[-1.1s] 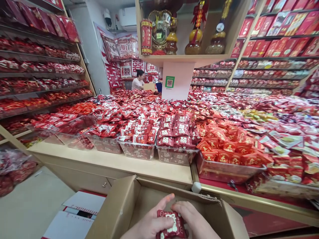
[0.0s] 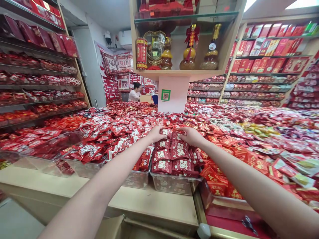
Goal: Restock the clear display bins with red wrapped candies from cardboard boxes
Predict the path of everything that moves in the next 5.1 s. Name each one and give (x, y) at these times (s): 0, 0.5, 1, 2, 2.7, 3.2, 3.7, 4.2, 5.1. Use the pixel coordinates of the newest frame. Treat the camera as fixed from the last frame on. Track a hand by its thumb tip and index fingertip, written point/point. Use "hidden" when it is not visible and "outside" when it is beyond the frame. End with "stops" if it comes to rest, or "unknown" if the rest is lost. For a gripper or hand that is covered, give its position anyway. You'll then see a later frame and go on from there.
dark red candy packet: (166, 133) (171, 119) (164, 124) (170, 134) (171, 137) stops
left hand: (168, 136)/(166, 128) (176, 127)/(175, 114) (167, 129)/(165, 118) (168, 130)/(171, 131) (164, 145)/(168, 141) outside outside outside outside/(172, 222)
right hand: (180, 135)/(179, 130) (173, 126)/(174, 124) (182, 131)/(184, 129) (189, 134)/(186, 134) (189, 142)/(187, 143) outside unknown

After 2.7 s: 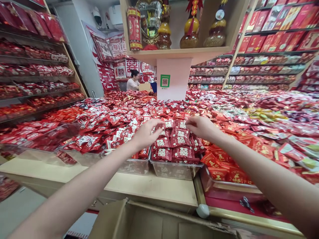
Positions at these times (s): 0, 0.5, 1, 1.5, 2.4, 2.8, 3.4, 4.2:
dark red candy packet: hidden hidden hidden (174, 235) (181, 233) outside outside outside
left hand: (161, 132)/(166, 128) outside outside outside/(184, 224) outside/(170, 207) outside/(178, 226) outside/(177, 220) outside
right hand: (189, 128)/(186, 130) outside unknown

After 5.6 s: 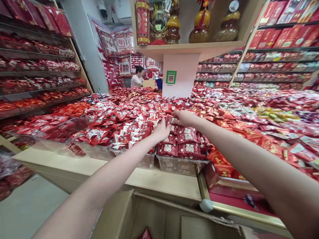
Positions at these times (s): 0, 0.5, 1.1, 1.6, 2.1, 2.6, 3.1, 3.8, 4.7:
dark red candy packet: (145, 234) (145, 234) (145, 234) (145, 234) (145, 234) (145, 234) (146, 230) (189, 233) (187, 228)
left hand: (171, 125)/(167, 119) (175, 125)/(170, 118) (187, 133)/(179, 120) (195, 143)/(192, 131) (194, 144)/(198, 135) (190, 132)/(193, 126) outside/(156, 237) outside/(193, 233) outside/(179, 214)
right hand: (173, 123)/(172, 116) (187, 139)/(187, 135) (198, 132)/(196, 132) (195, 130)/(197, 129) (196, 124)/(195, 125) (209, 142)/(206, 143) outside outside/(206, 235) outside/(210, 231)

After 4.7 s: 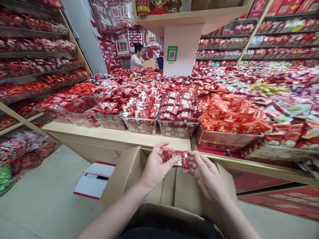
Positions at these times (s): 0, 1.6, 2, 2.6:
brown cardboard box: (168, 189) (168, 189) (168, 189) (173, 182)
dark red candy packet: (176, 159) (180, 98) stops
right hand: (194, 158)/(189, 154) (179, 98)/(179, 97) (182, 97)/(183, 97) (189, 97)/(188, 94)

